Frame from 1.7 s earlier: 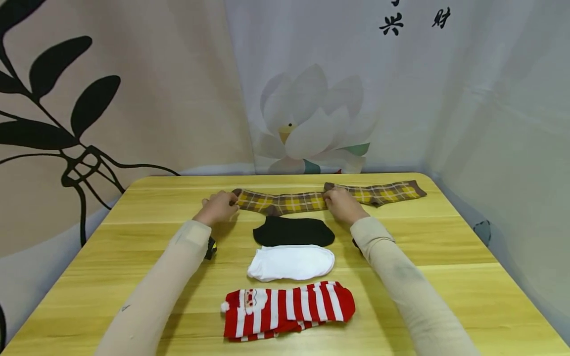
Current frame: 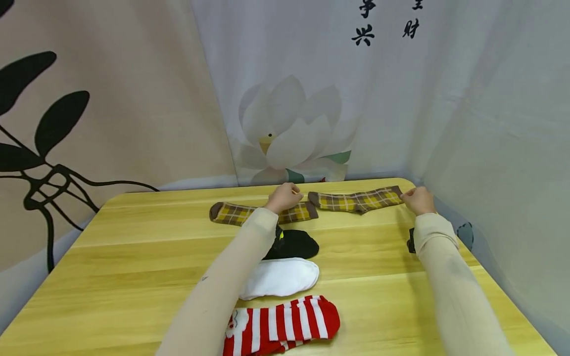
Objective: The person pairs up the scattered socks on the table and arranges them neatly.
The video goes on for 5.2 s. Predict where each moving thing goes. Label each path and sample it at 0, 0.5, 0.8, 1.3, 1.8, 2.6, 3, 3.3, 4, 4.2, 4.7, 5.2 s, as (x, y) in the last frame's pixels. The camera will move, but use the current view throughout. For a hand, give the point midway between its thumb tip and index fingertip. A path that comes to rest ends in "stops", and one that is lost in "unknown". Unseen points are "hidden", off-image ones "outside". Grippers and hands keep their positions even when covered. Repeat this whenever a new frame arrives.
yellow and brown plaid sock: (357, 202) (357, 202) (358, 201) (358, 202) (360, 204) (354, 196) (334, 195) (311, 194) (265, 203) (259, 207) (257, 213) (258, 214)
left hand: (296, 193) (309, 189) (314, 198) (312, 205) (313, 199) (304, 187) (278, 181) (256, 181) (213, 189) (206, 191) (203, 196) (205, 200)
right hand: (397, 196) (395, 192) (389, 199) (390, 204) (394, 206) (392, 188) (374, 183) (353, 180) (307, 190) (300, 194) (294, 203) (295, 208)

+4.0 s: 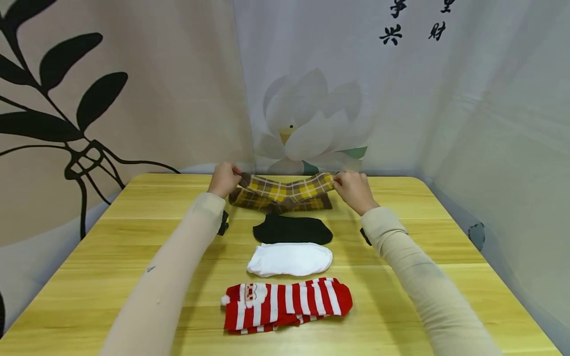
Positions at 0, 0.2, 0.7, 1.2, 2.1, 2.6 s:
yellow and brown plaid sock: (287, 191) (280, 194) (277, 200) (277, 201) (279, 201) (282, 199)
left hand: (235, 175) (228, 177) (225, 182) (226, 185) (228, 189) (231, 188)
right hand: (326, 181) (318, 185) (311, 194) (311, 199) (314, 204) (316, 202)

